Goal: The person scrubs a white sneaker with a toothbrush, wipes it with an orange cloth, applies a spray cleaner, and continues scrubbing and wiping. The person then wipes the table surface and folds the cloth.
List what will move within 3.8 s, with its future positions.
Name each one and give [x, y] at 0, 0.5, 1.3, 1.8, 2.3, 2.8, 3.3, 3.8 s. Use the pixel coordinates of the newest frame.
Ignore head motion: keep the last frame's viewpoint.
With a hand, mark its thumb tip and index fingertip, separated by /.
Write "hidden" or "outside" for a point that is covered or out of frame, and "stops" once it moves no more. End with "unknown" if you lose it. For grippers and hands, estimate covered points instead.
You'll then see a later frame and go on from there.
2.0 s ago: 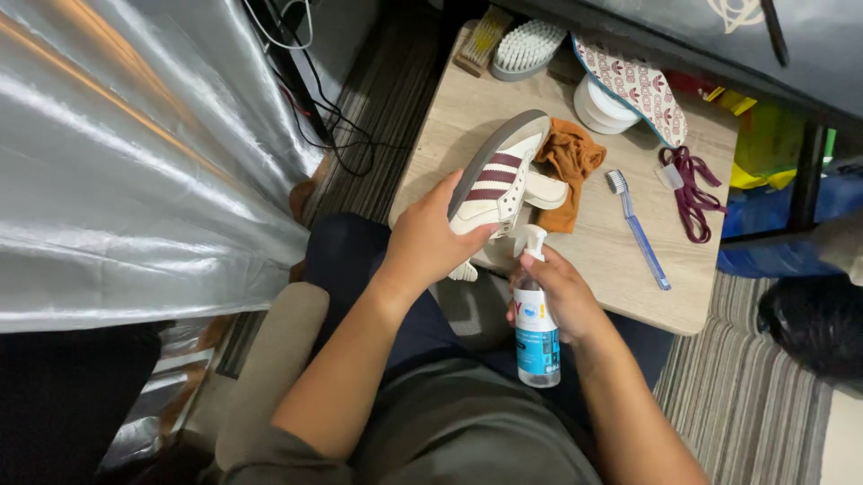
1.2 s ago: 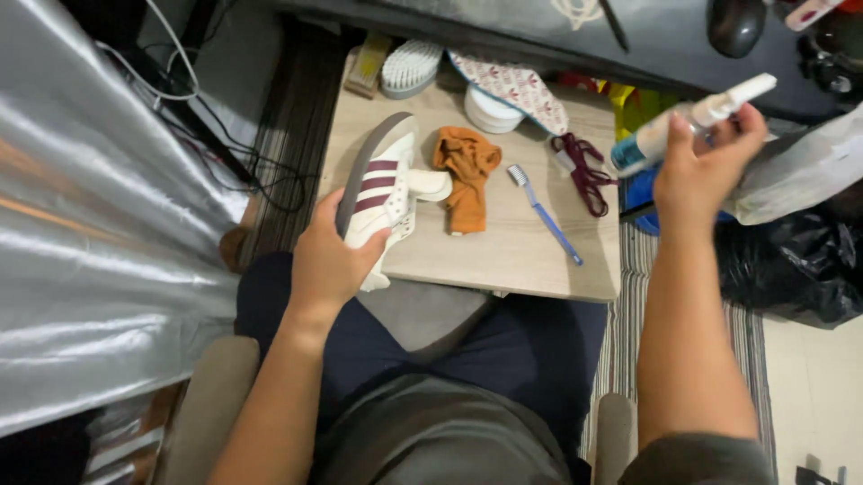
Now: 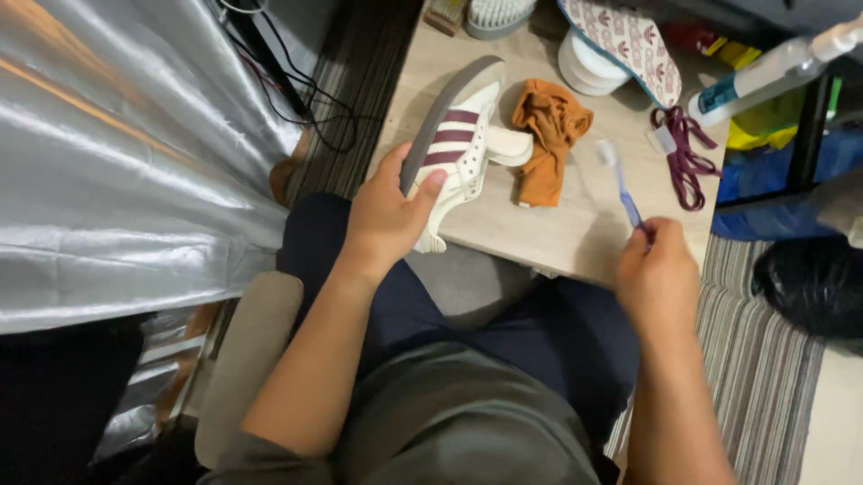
white sneaker with maroon stripes: [453, 145] [461, 147] [464, 146] [462, 147] [464, 148] [467, 151] [470, 158] [470, 160]
blue toothbrush: [626, 198] [493, 228] [512, 220] [484, 239] [523, 211] [525, 209] [512, 217] [524, 213]
left hand: [447, 166]/[414, 143] [464, 174]/[438, 157] [463, 174]/[440, 168] [464, 171]/[445, 171] [462, 174]/[445, 176] [464, 175]/[446, 176] [457, 182]/[436, 182] [459, 184]/[438, 184]
right hand: [630, 237]/[640, 232] [523, 260]/[511, 239] [522, 252]/[516, 238] [510, 264]/[502, 255] [535, 246]/[527, 236] [541, 237]/[537, 231] [545, 244]/[542, 236] [545, 251]/[543, 238]

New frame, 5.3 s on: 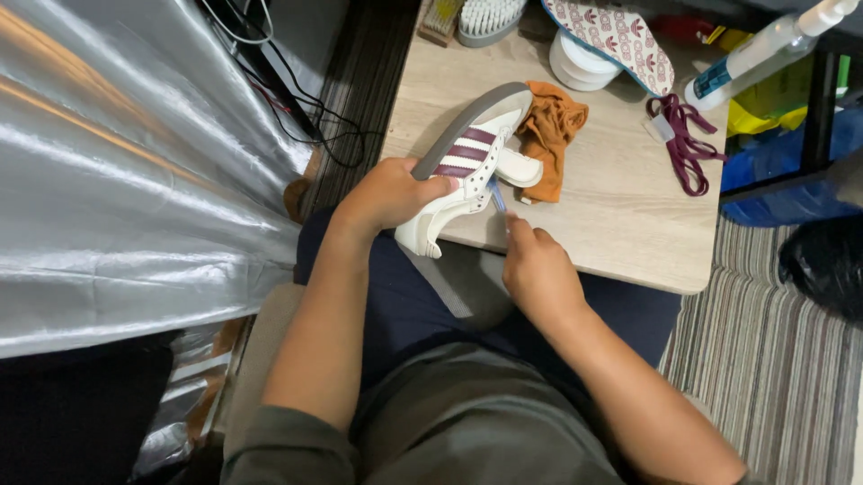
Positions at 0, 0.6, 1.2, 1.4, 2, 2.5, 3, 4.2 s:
blue toothbrush: [504, 213] [496, 233] [498, 234] [497, 212] [490, 245] [484, 245] [503, 221] [500, 224]
right hand: [520, 258]/[512, 233] [507, 265]/[505, 240] [515, 273]/[512, 247] [515, 258]/[512, 232] [503, 284]/[501, 251] [502, 289]/[495, 258] [514, 267]/[509, 233] [521, 235]/[507, 227]

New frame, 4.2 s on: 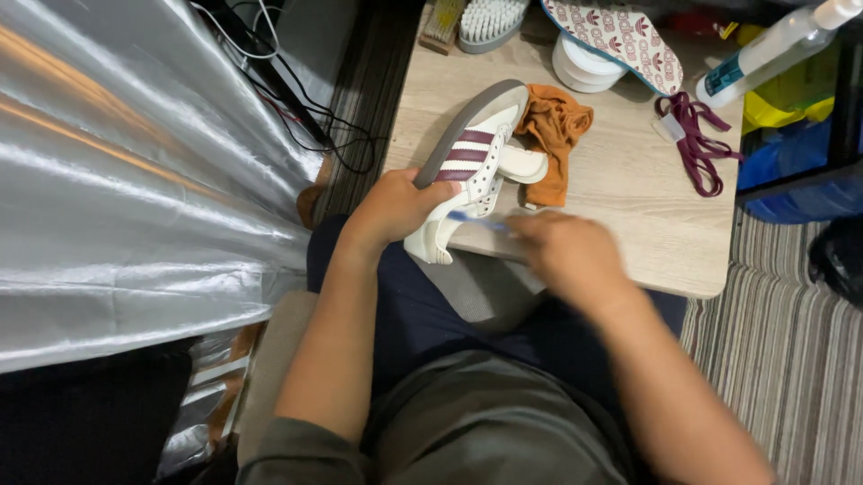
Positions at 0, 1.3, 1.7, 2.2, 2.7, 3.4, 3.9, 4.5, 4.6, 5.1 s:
white sneaker with maroon stripes: [467, 164] [463, 162] [452, 149] [447, 153] [455, 155] [470, 157] [479, 163] stops
blue toothbrush: [502, 228] [562, 219] [631, 202] [637, 211] stops
orange cloth: [554, 140] [554, 140] [554, 140] [552, 143] [547, 213] [547, 211] [558, 213] [545, 223] stops
left hand: [457, 185]/[444, 195] [450, 182]/[440, 196] [440, 168]/[437, 190] [432, 170]/[429, 191] [444, 173]/[440, 194] [457, 164]/[449, 190] [464, 170]/[450, 190] [467, 164]/[455, 189] stops
right hand: [523, 238]/[509, 230] [585, 234]/[579, 230] [638, 223]/[647, 209] [561, 188]/[575, 181] [470, 184]/[472, 181] [463, 230]/[458, 216] [505, 217]/[496, 212] [487, 245]/[470, 227] [491, 244]/[474, 225] [484, 242]/[468, 217]

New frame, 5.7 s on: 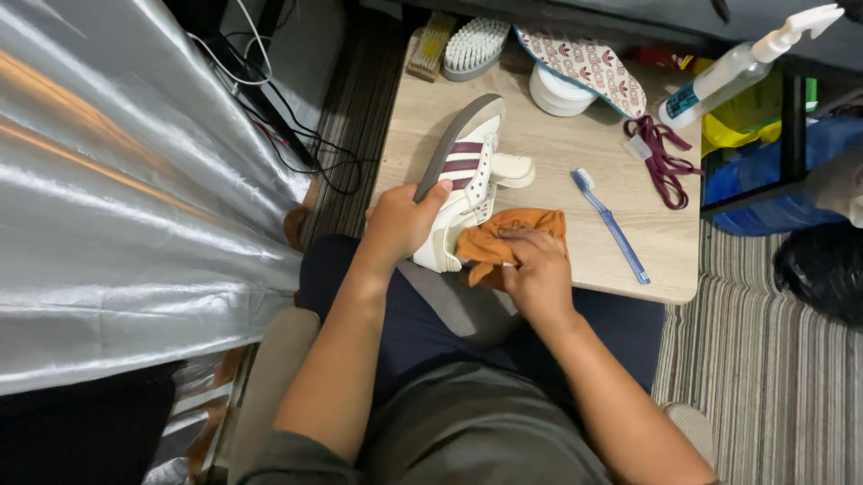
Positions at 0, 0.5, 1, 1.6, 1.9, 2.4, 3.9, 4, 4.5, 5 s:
white sneaker with maroon stripes: [462, 178] [458, 175] [464, 171] [465, 176] [468, 180] [471, 179] [467, 157] [467, 148] [477, 149] [502, 170]
orange cloth: [510, 241] [508, 194] [493, 216] [516, 208] [518, 208] [507, 217] [521, 232] [528, 231] [531, 228] [555, 213]
left hand: [455, 181]/[442, 202] [452, 178]/[439, 198] [457, 174]/[443, 197] [458, 175]/[447, 197] [461, 180]/[448, 200] [463, 178]/[449, 202] [453, 161]/[446, 158] [455, 164]/[432, 150] [479, 162]/[456, 119] [449, 156]/[476, 172]
right hand: [505, 253]/[498, 246] [482, 216]/[499, 208] [469, 250]/[451, 243] [468, 245]/[464, 208] [481, 236]/[479, 211] [497, 245]/[487, 213] [529, 288]/[499, 273] [541, 289]/[507, 266] [529, 285]/[513, 236] [525, 262]/[518, 224]

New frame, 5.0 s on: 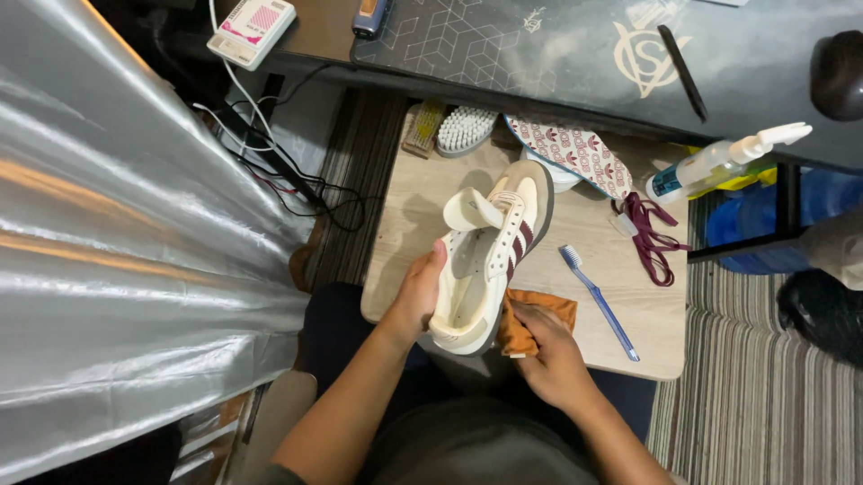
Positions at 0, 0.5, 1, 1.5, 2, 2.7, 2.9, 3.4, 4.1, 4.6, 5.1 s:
white sneaker with maroon stripes: [492, 253] [492, 260] [489, 260] [479, 253] [481, 254] [475, 253] [475, 266] [481, 239] [511, 278] [515, 265] [512, 276]
orange cloth: [537, 319] [532, 320] [530, 321] [532, 320] [603, 317] [500, 305] [521, 339] [550, 340] [537, 342] [501, 367] [545, 328]
left hand: [441, 244]/[468, 251] [442, 250]/[479, 250] [441, 253]/[470, 251] [442, 259]/[446, 226] [460, 278]/[446, 229] [461, 276]/[453, 239] [447, 275]/[445, 239] [432, 295]/[429, 236] [504, 317]/[484, 265] [511, 301]/[484, 256] [505, 309]/[484, 256]
right hand: [514, 345]/[508, 306] [515, 346]/[508, 307] [521, 354]/[509, 308] [521, 354]/[509, 310] [569, 322]/[566, 293] [476, 340]/[476, 338] [522, 363]/[504, 353] [539, 330]/[532, 326] [463, 357]/[465, 346] [478, 347]/[469, 339] [472, 356]/[473, 353]

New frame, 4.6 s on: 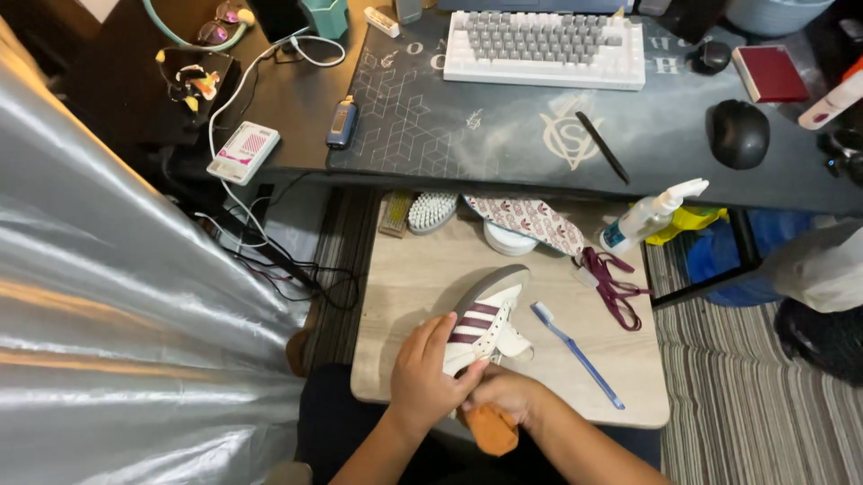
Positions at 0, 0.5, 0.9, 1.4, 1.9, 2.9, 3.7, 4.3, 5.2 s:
white sneaker with maroon stripes: [483, 325] [482, 335] [480, 317] [454, 300] [451, 306] [423, 285] [429, 300] [416, 317] [420, 328]
orange cloth: [494, 428] [530, 383] [497, 419] [517, 396] [544, 399] [541, 440] [499, 353] [516, 446] [527, 423]
left hand: [485, 360]/[453, 320] [480, 368]/[454, 320] [483, 353]/[453, 327] [457, 328]/[429, 307] [431, 329]/[411, 299] [408, 322]/[394, 300] [417, 316]/[440, 308] [430, 323]/[454, 328] [425, 351]/[438, 347]
right hand: [469, 411]/[459, 404] [462, 421]/[465, 418] [470, 411]/[460, 407] [522, 391]/[491, 359] [566, 399]/[520, 349] [539, 429]/[524, 388] [491, 385]/[515, 330] [509, 413]/[511, 404] [524, 426]/[524, 382]

